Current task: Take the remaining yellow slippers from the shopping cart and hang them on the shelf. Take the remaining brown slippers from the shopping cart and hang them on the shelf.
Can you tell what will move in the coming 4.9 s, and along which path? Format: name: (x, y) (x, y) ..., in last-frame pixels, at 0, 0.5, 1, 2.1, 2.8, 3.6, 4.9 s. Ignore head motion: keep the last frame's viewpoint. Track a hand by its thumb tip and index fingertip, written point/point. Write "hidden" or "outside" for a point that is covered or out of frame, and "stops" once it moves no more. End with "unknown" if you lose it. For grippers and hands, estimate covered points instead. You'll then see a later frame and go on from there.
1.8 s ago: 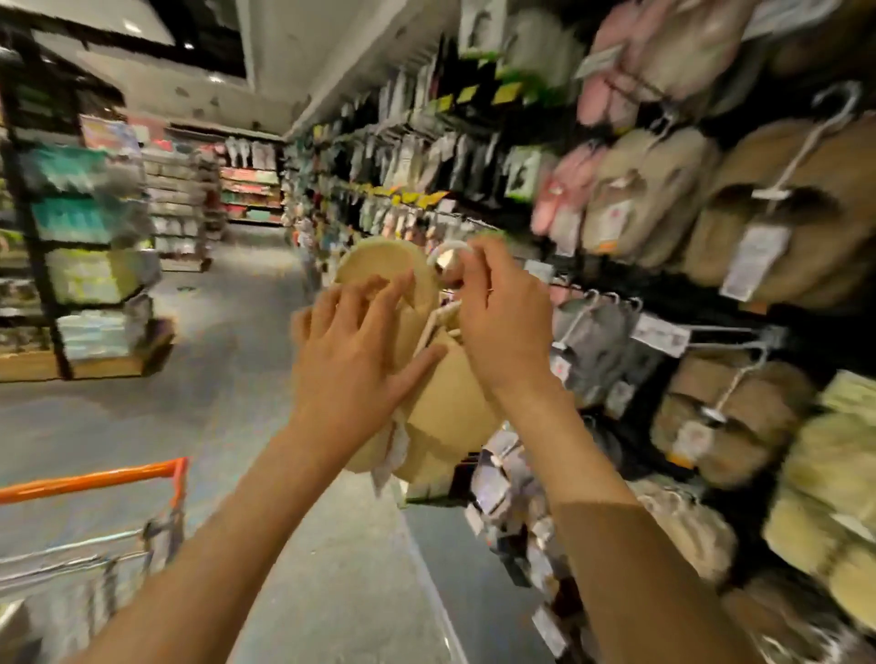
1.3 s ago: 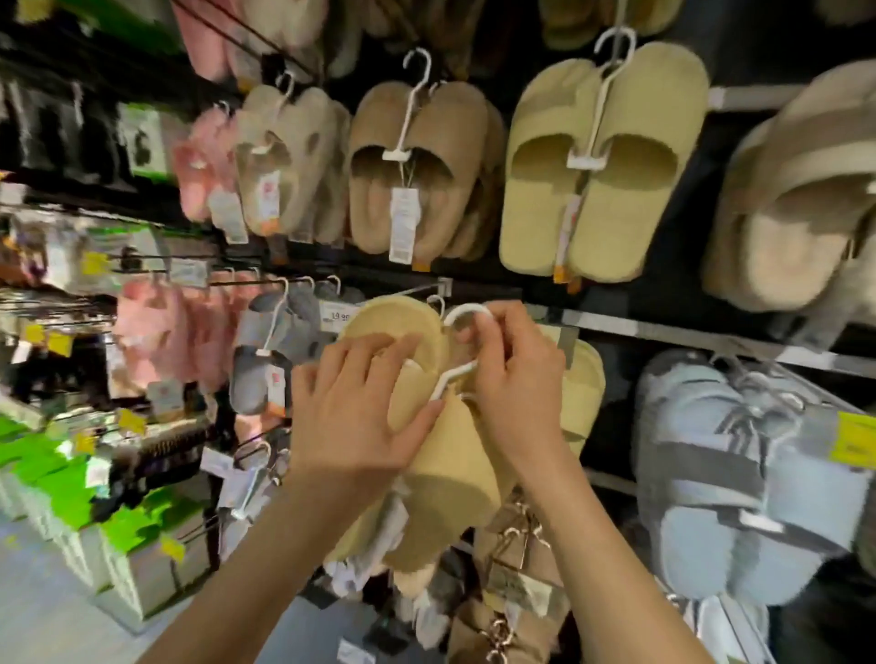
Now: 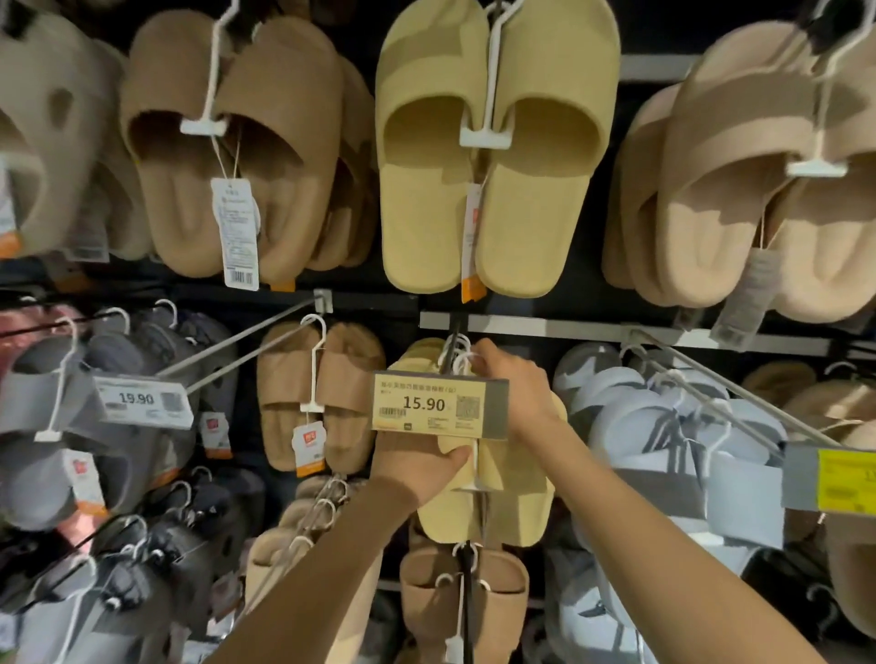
pair of yellow slippers: (475, 459) (459, 468) (443, 476) hidden hidden hidden hidden

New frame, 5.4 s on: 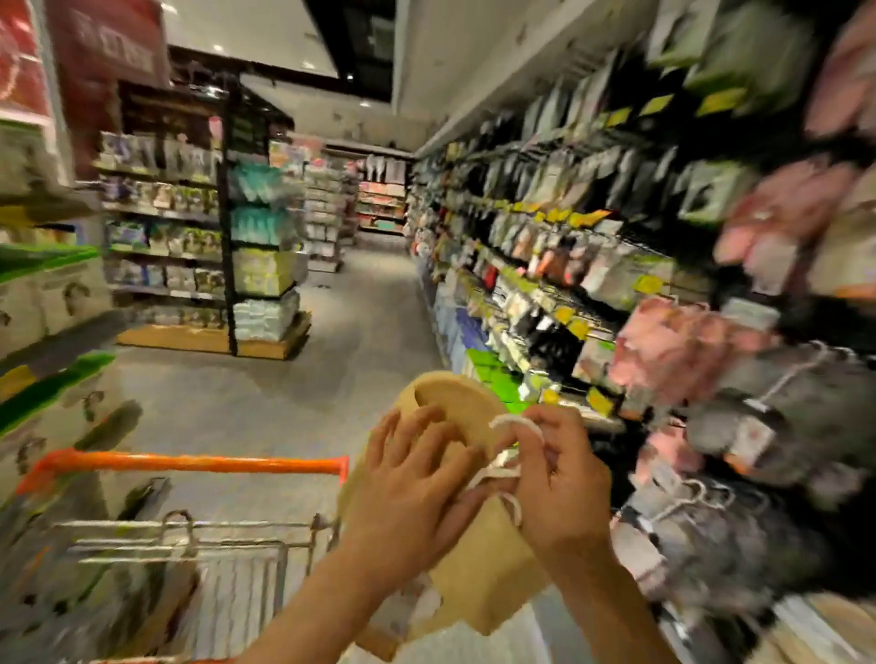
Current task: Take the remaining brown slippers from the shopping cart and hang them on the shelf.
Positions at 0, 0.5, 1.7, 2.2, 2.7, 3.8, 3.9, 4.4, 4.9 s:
pair of yellow slippers: (452, 507) outside outside outside outside outside outside hidden hidden
left hand: (489, 479)/(477, 455) outside outside unknown
right hand: (494, 430)/(495, 430) outside outside outside outside outside (811, 400)/(809, 416) (468, 406)/(470, 409) outside

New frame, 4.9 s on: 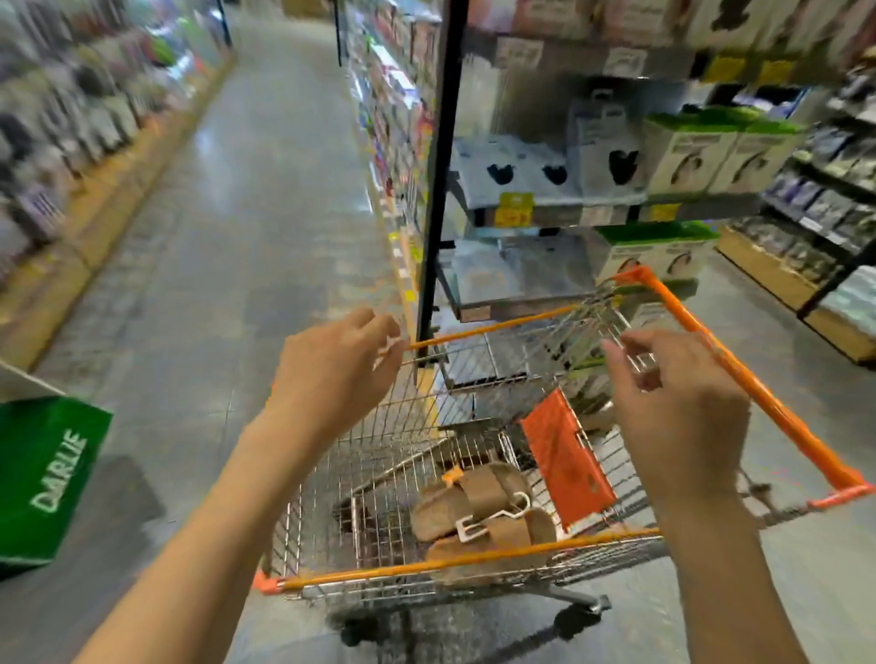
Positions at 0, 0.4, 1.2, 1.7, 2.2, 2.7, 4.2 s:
pair of brown slippers: (479, 520) (479, 520) (483, 520) (473, 525) (503, 492) (602, 435) hidden
left hand: (404, 337)/(390, 343) (395, 378)/(390, 362) (504, 490)/(499, 464) (516, 503)/(516, 484) (526, 484)/(519, 489) (643, 415)/(623, 413) unknown
right hand: (610, 341)/(620, 341) (541, 366)/(547, 368) (533, 482)/(544, 469) (521, 506)/(521, 506) (540, 451)/(537, 456) (698, 374)/(683, 379) unknown

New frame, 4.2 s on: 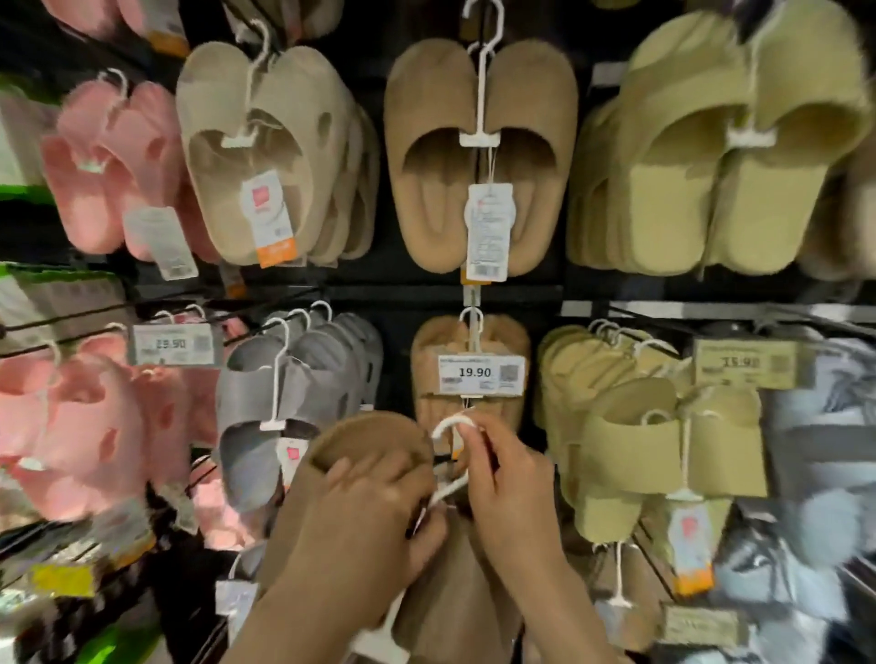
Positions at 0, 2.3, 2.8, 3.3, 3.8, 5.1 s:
pair of brown slippers: (404, 555) (464, 419) (480, 431) stops
left hand: (439, 514)/(417, 518) (454, 401)/(433, 387) outside unknown
right hand: (467, 429)/(447, 417) (480, 392)/(476, 372) outside/(209, 663) unknown

